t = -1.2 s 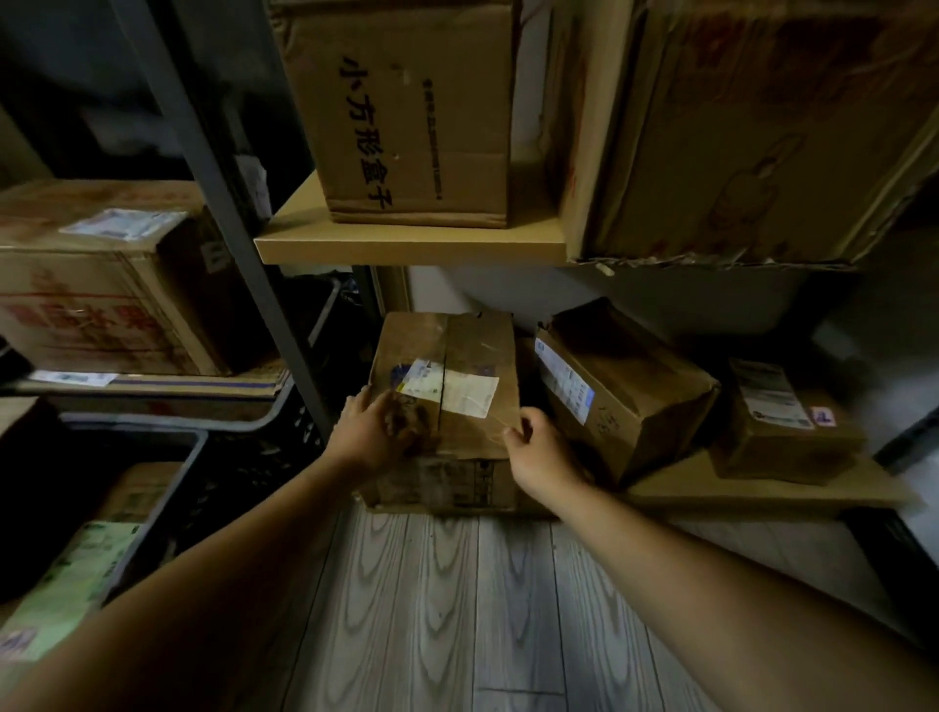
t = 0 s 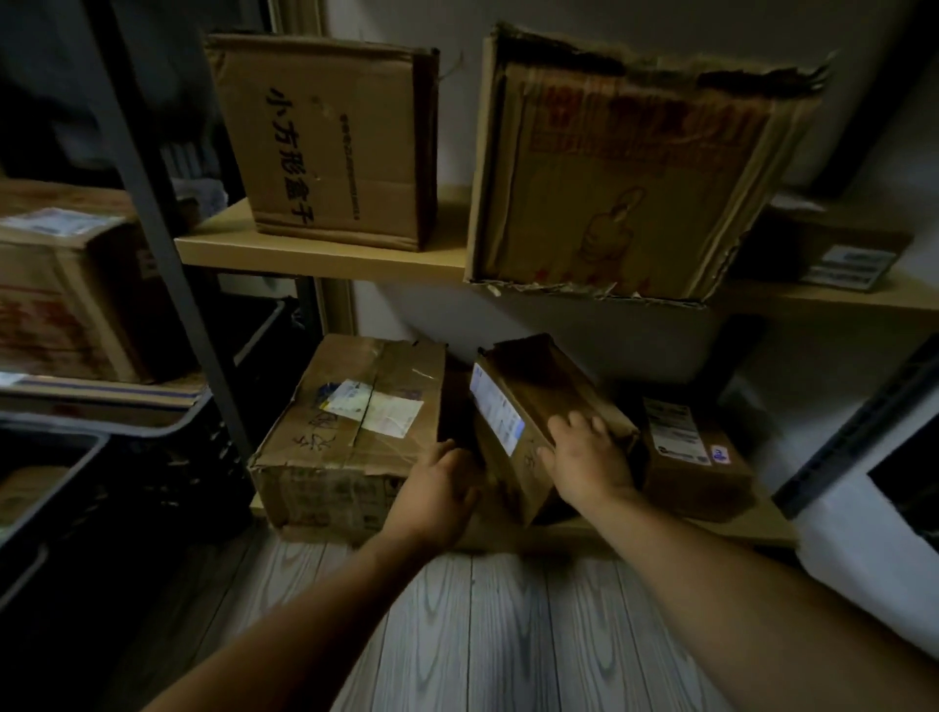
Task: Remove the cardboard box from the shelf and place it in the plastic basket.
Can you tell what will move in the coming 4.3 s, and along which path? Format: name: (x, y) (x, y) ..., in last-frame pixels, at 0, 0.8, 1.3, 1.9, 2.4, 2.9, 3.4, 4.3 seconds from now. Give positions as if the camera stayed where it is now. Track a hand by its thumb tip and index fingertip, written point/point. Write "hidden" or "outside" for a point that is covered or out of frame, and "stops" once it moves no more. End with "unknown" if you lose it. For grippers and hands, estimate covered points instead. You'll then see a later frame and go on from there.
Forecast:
cardboard box with white and blue label: (546, 423) (551, 426) (549, 441) (530, 437) stops
small cardboard box with red sticker: (690, 455) (690, 455) (690, 455) (690, 455) (686, 451) (686, 445) (689, 470) (692, 432)
left hand: (478, 482)/(474, 448) (511, 479)/(490, 439) (512, 503)/(493, 453) (520, 452)/(506, 424) (704, 467)/(677, 423) (683, 491)/(661, 461) (685, 542)/(674, 506) (689, 480)/(666, 444)
right hand: (539, 442)/(548, 428) (605, 475)/(614, 445) (602, 512)/(609, 472) (581, 465)/(588, 430) (728, 461)/(765, 434) (727, 491)/(744, 473) (738, 548)/(768, 515) (743, 483)/(764, 463)

